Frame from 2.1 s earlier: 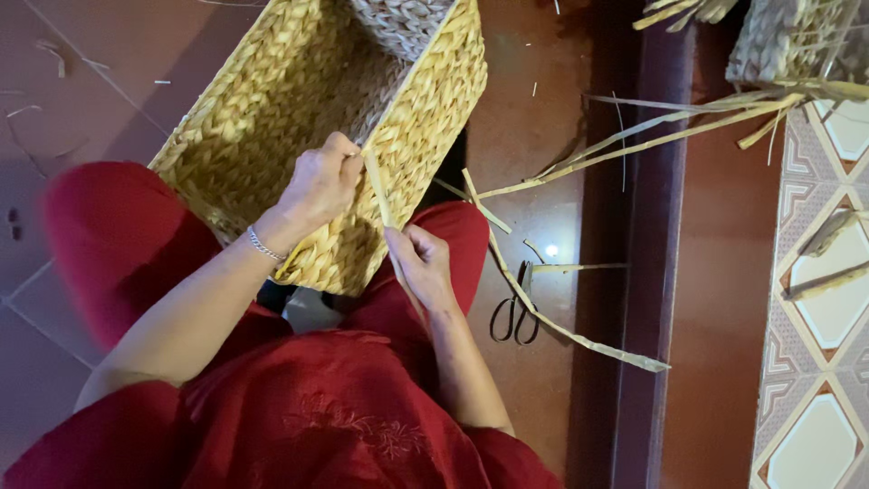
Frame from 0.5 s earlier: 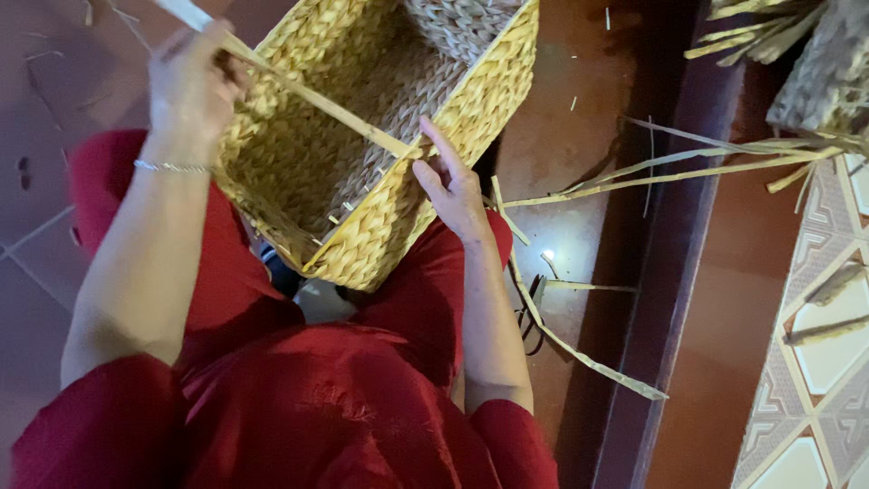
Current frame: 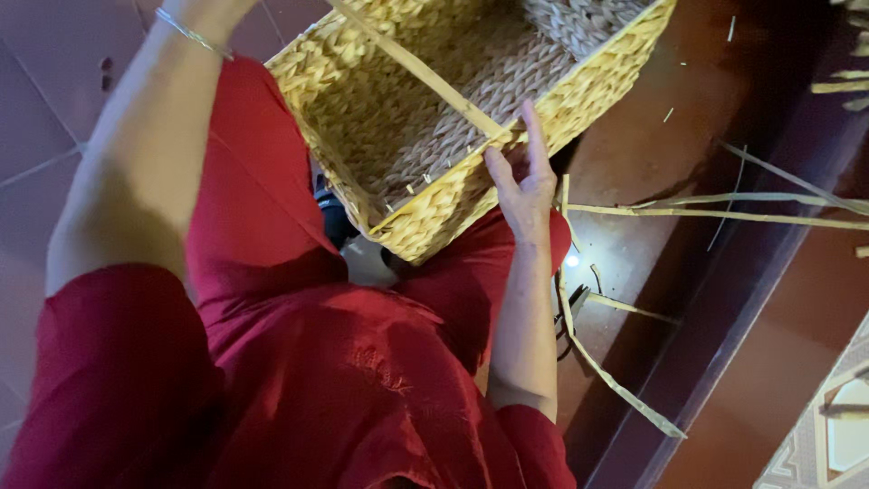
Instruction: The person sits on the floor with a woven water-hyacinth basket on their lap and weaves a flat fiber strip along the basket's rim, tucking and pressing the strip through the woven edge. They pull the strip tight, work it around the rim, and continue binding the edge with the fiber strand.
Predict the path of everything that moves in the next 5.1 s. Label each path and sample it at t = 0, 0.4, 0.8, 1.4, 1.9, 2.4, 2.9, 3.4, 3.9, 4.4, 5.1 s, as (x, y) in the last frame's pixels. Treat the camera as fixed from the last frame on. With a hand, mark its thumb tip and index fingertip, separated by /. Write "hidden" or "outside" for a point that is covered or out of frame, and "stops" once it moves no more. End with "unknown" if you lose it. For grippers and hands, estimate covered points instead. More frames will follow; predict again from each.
woven rectangular basket: (455, 92) (460, 93) (459, 98) (460, 87) (457, 82) (454, 79) (448, 79) (443, 76) (442, 75) (450, 65) (452, 76)
flat fiber weaving strip: (384, 22) (396, 27) (406, 32) (416, 29) (434, 18) (497, 160) (512, 244) (501, 226) (470, 222) (481, 204) (416, 87)
right hand: (486, 146)/(531, 93) (489, 140)/(539, 92) (488, 148)/(554, 110) (489, 134)/(503, 132) (479, 138)/(494, 124) (519, 216)/(523, 214) (553, 328)/(558, 332) (522, 241)/(530, 224) (459, 186)/(458, 211) (481, 190)/(467, 212) (468, 117)/(484, 99)

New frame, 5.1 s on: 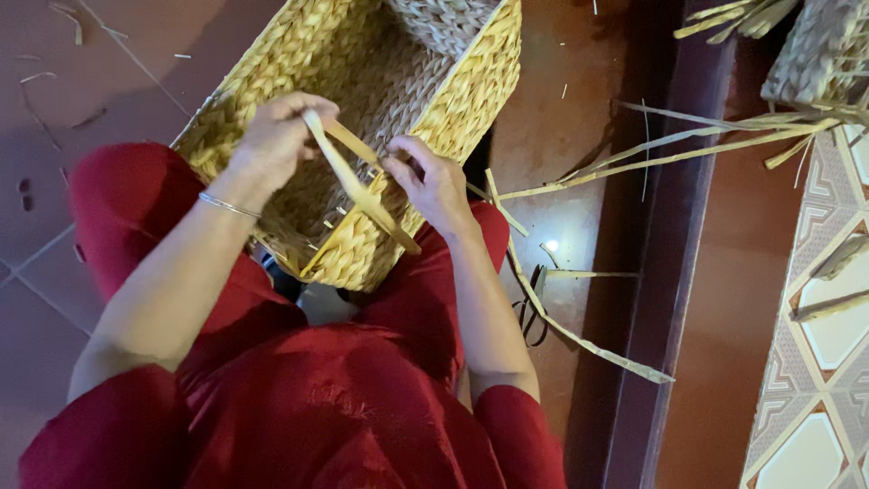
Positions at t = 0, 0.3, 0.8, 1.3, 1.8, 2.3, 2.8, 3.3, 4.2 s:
flat fiber weaving strip: (326, 143) (276, 82) (269, 78) (248, 84) (289, 86) (294, 72) (298, 79) (398, 182) (434, 263)
left hand: (341, 100)/(348, 99) (254, 24)/(256, 27) outside (155, 0)/outside (373, 152)/(370, 133) (382, 166)/(379, 134) (385, 158)/(390, 148) (397, 160)/(395, 148) (387, 172)/(380, 173)
right hand: (379, 156)/(388, 137) (383, 157)/(384, 137) (386, 169)/(420, 137) (379, 167)/(396, 171) (376, 161)/(394, 166) (376, 161)/(389, 164) (375, 164)/(387, 158) (439, 235)/(455, 241) (487, 329)/(492, 317)

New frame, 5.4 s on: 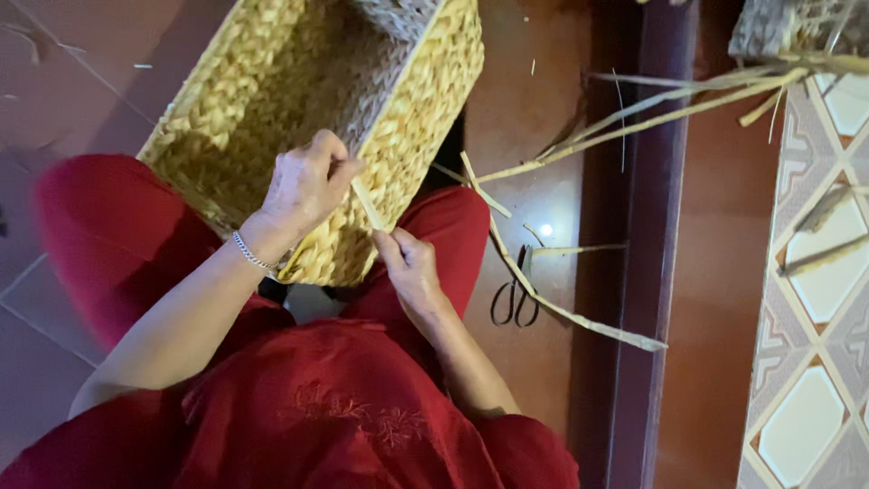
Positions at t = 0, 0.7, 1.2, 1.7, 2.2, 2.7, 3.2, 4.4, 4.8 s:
flat fiber weaving strip: (377, 224) (316, 176) (216, 109) (228, 120) (214, 112) (249, 96) (276, 92) (422, 262) (393, 227)
left hand: (366, 159)/(344, 157) (335, 138)/(349, 162) (160, 46)/(160, 47) (133, 91)/(124, 49) (299, 139)/(313, 146) (348, 170)/(354, 154) (357, 177)/(361, 158) (354, 197)/(353, 185) (350, 192)/(335, 191)
right hand: (372, 225)/(378, 248) (359, 163)/(356, 133) (355, 159)/(359, 151) (359, 185)/(381, 128) (352, 174)/(385, 145) (346, 168)/(358, 167) (351, 174)/(355, 168) (495, 329)/(502, 330) (388, 214)/(393, 216)

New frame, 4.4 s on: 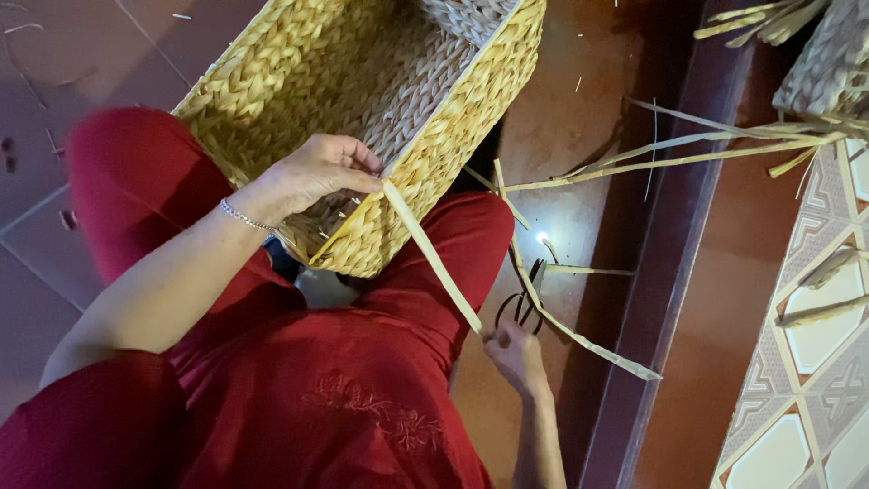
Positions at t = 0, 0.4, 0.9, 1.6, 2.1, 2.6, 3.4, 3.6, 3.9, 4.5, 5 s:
flat fiber weaving strip: (433, 258) (413, 222) (396, 227) (384, 276) (335, 168) (268, 99) (261, 92) (281, 107) (293, 97) (329, 76) (301, 109)
left hand: (378, 185)/(378, 173) (377, 181)/(362, 177) (378, 181)/(364, 182) (378, 195)/(370, 188) (335, 118)/(349, 136) (233, 35)/(225, 34) (249, 71)/(269, 89) (352, 131)/(359, 136) (368, 160)/(374, 149) (381, 174)/(385, 154) (378, 179)/(387, 161)
right hand: (492, 333)/(499, 335) (410, 208)/(413, 210) (391, 224)/(394, 252) (379, 227)/(371, 243) (379, 175)/(386, 154) (381, 186)/(388, 142) (380, 177)/(423, 129) (380, 175)/(418, 136) (377, 170)/(397, 164) (379, 173)/(390, 171) (377, 184)/(386, 184)

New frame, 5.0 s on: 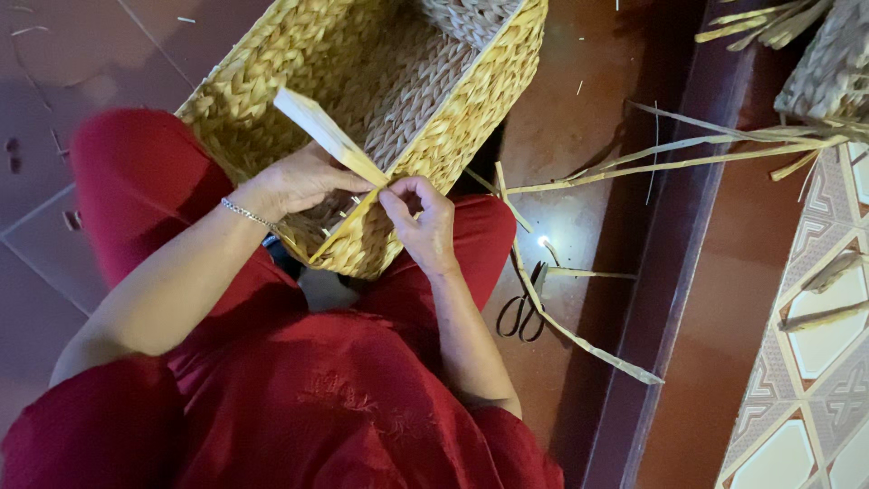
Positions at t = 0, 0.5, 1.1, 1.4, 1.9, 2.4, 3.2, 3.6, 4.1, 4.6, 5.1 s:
flat fiber weaving strip: (306, 113) (421, 245) (412, 243) (389, 224) (394, 225) (347, 228) (240, 96) (249, 100) (294, 125) (303, 120) (325, 114)
left hand: (381, 183)/(389, 164) (374, 194)/(386, 178) (372, 201)/(369, 184) (371, 204)/(365, 190) (376, 200)/(371, 183) (374, 179)/(365, 181) (229, 66)/(142, 13) (220, 96)/(190, 37) (314, 129)/(324, 145) (361, 186)/(368, 171) (365, 189)/(372, 169)
right hand: (380, 187)/(389, 188) (475, 311)/(486, 315) (419, 240)/(424, 225) (379, 224)/(389, 240) (391, 229)/(392, 254) (376, 194)/(373, 204) (371, 168)/(368, 156) (374, 194)/(388, 137) (372, 189)/(398, 168) (370, 184)/(388, 180) (369, 187)/(378, 178)

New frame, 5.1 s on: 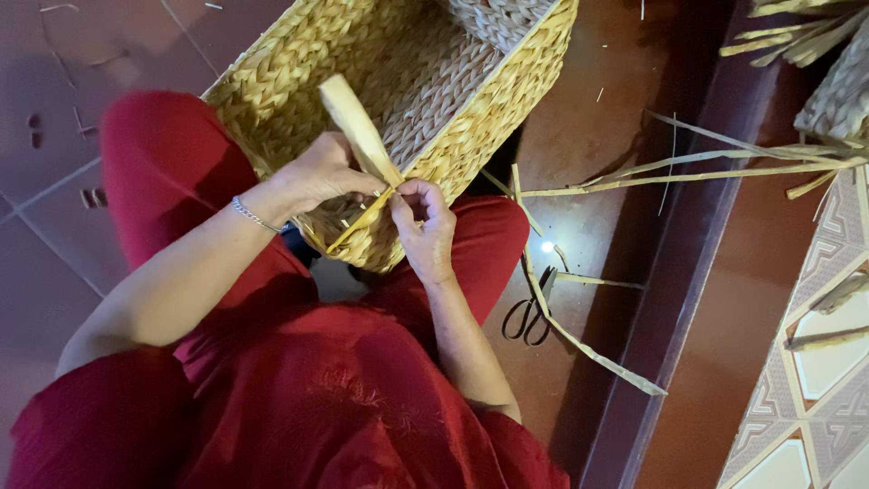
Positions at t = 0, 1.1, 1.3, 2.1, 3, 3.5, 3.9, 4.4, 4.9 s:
flat fiber weaving strip: (348, 109) (426, 278) (424, 275) (389, 241) (364, 190) (301, 122) (303, 133) (336, 157) (346, 163)
left hand: (383, 186)/(390, 167) (389, 200)/(396, 183) (384, 201)/(388, 188) (378, 205)/(366, 201) (361, 178)/(373, 185) (258, 70)/(240, 54) (226, 81)/(224, 55) (335, 155)/(350, 164) (367, 200)/(372, 178)
right hand: (387, 184)/(396, 176) (470, 355)/(472, 353) (465, 358)/(464, 351) (383, 243)/(391, 265) (402, 201)/(400, 182) (381, 215)/(405, 168) (379, 206)/(409, 194) (381, 203)/(399, 205) (381, 200)/(392, 202)

